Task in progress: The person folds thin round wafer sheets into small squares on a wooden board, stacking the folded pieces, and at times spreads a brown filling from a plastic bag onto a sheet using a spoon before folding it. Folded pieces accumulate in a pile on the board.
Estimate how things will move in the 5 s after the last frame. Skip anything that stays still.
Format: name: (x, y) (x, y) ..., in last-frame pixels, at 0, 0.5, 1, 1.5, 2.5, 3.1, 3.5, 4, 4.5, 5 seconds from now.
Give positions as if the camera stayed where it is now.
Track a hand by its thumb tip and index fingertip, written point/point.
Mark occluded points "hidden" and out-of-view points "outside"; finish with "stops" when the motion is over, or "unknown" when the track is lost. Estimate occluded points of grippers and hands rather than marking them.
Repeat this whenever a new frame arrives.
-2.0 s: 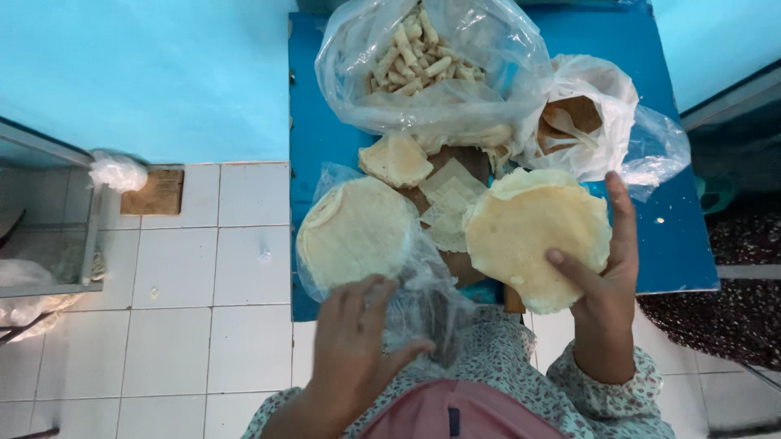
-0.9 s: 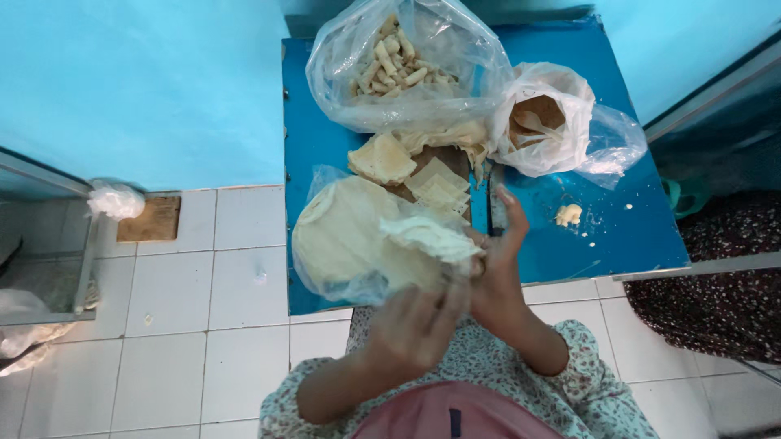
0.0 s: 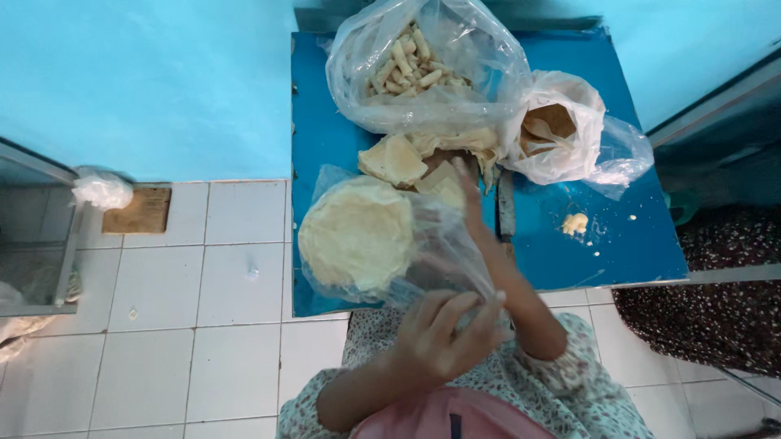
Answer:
stack of round wafer sheets: (362, 234) (362, 234) (361, 221) (362, 216) (331, 235) stops
clear plastic bag of round wafer sheets: (376, 239) (379, 236) (359, 216) (359, 212) (327, 235) stops
white plastic spoon: (547, 133) (547, 133) (547, 133) (547, 133) (547, 133) (547, 122) (539, 125) (557, 129) (498, 213) (479, 228)
left hand: (500, 328)/(497, 294) (398, 287)/(406, 264) (415, 275)/(386, 230) (355, 256)/(359, 218) (325, 203)/(318, 165) (450, 238)/(427, 221) (444, 230)/(436, 219) (434, 224)/(431, 211) (443, 225)/(439, 210) (440, 230)/(426, 202)
right hand: (430, 252)/(434, 203) (465, 301)/(477, 200) (404, 215)/(397, 145) (507, 177)/(500, 122) (560, 170)/(566, 146) (569, 123)/(577, 98) (559, 126)/(570, 106) (596, 123)/(621, 100) (551, 192)/(565, 169) (523, 221)/(537, 207)

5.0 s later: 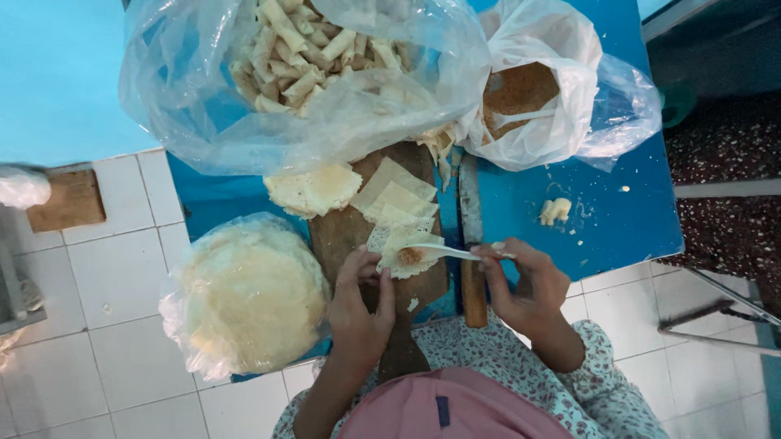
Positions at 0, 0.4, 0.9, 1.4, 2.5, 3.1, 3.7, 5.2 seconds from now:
white plastic spoon: (437, 250) (433, 248) (435, 247) (434, 252) (444, 244) (515, 126) stops
left hand: (385, 271)/(361, 246) (386, 270)/(358, 251) (388, 270)/(358, 254) (387, 268)/(359, 253) (389, 269)/(357, 250) (388, 270)/(357, 248) (396, 276)/(364, 255) (404, 272)/(390, 253)
right hand: (488, 255)/(503, 244) (488, 254)/(500, 243) (492, 253)/(506, 241) (496, 259)/(513, 250) (508, 251)/(544, 245) (440, 264)/(426, 236) (432, 265)/(443, 225) (428, 264)/(452, 225)

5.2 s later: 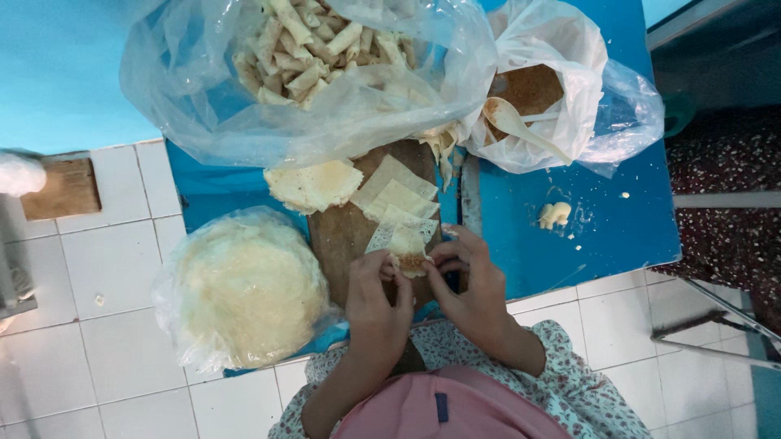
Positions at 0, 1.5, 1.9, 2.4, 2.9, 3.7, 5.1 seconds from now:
small cut wafer piece: (410, 255) (408, 253) (407, 252) (406, 250) (405, 249) (402, 241) (397, 237)
left hand: (400, 271)/(386, 251) (411, 289)/(408, 265) (403, 295)/(407, 262) (396, 270)/(402, 256) (400, 269)/(400, 256) (391, 263)/(396, 245) (389, 241)/(384, 218)
right hand: (425, 264)/(451, 225) (428, 280)/(417, 258) (427, 281)/(417, 256) (424, 262)/(419, 232) (430, 274)/(413, 255) (424, 249)/(410, 230) (427, 254)/(410, 236)

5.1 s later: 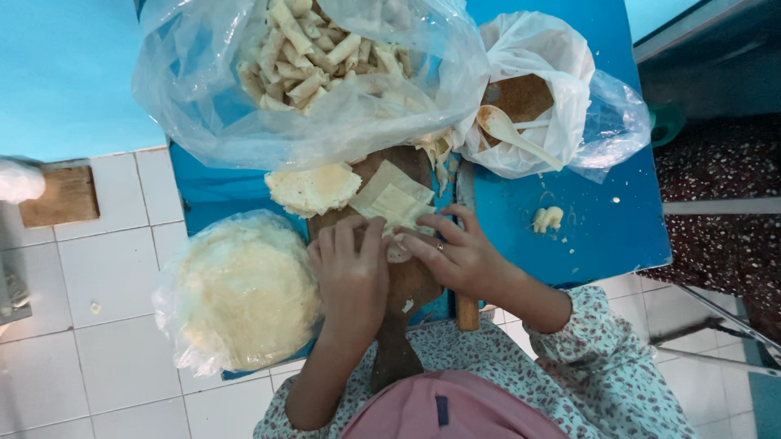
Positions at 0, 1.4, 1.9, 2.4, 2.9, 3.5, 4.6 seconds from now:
white plastic spoon: (510, 133) (523, 141) (555, 99) (516, 102) (516, 103) (538, 106) (410, 241)
small cut wafer piece: (394, 240) (392, 60) stops
left hand: (386, 243)/(381, 221) (399, 264)/(377, 251) (392, 262)/(390, 248) (376, 268)/(375, 234) (374, 263)/(372, 233) (375, 263)/(369, 233) (375, 261)/(358, 230)
right hand: (422, 256)/(406, 238) (534, 162)/(558, 125) (577, 119)/(602, 78) (533, 113)/(539, 72) (532, 100)/(550, 67) (566, 97)/(596, 66) (454, 252)/(452, 249)

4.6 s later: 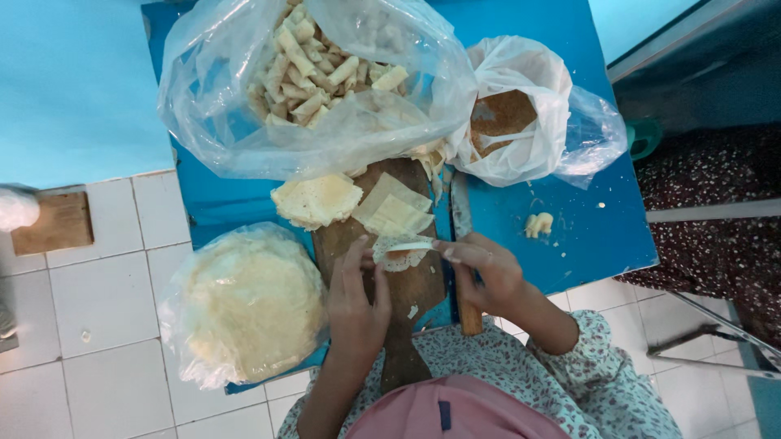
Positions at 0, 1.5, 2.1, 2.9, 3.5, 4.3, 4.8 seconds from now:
white plastic spoon: (411, 246) (527, 147) stops
left hand: (378, 266)/(362, 236) (393, 263)/(388, 240) (393, 268)/(389, 252) (397, 274)/(393, 253) (385, 276)/(394, 253) (388, 257)/(388, 249) (393, 267)/(394, 251)
right hand: (454, 256)/(452, 252) (427, 247)/(433, 223) (412, 260)/(421, 237) (412, 267)/(408, 245) (412, 258)/(409, 237) (416, 264)/(407, 251) (409, 260)/(409, 239)

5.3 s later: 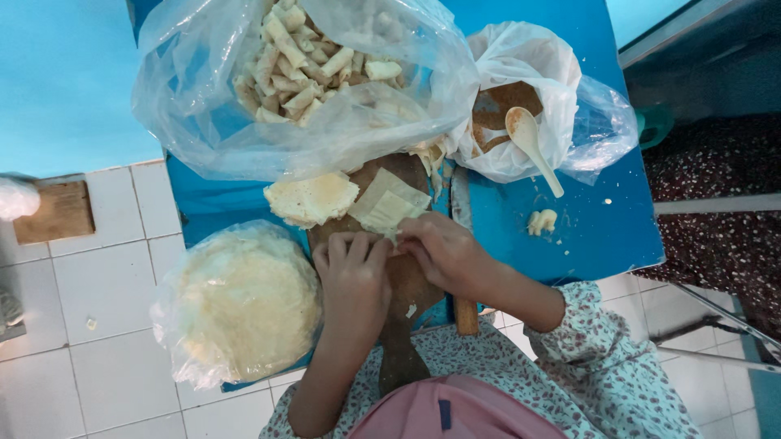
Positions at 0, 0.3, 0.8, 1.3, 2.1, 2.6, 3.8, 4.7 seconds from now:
white plastic spoon: (530, 143) (530, 143) (530, 143) (530, 143) (530, 143) (530, 143) (541, 113) (520, 113)
small lacy wafer piece: (394, 241) (398, 241) (397, 239) (399, 242) (408, 279) (333, 59) hidden hidden
small cut wafer piece: (394, 212) (394, 212) (394, 212) (394, 212) (394, 212) (394, 212) (401, 219) (393, 254)
left hand: (381, 269)/(389, 244) (383, 259)/(388, 241) (384, 264)/(391, 239) (382, 255)/(388, 235) (387, 291)/(400, 270) (376, 271)/(370, 253) (391, 237)/(380, 234) (370, 270)/(364, 250)
right hand: (405, 246)/(401, 228) (407, 258)/(405, 237) (406, 252)/(408, 233) (406, 251)/(404, 238) (418, 267)/(416, 222) (408, 158)/(451, 71) (553, 125)/(583, 102) (553, 111)/(586, 84)

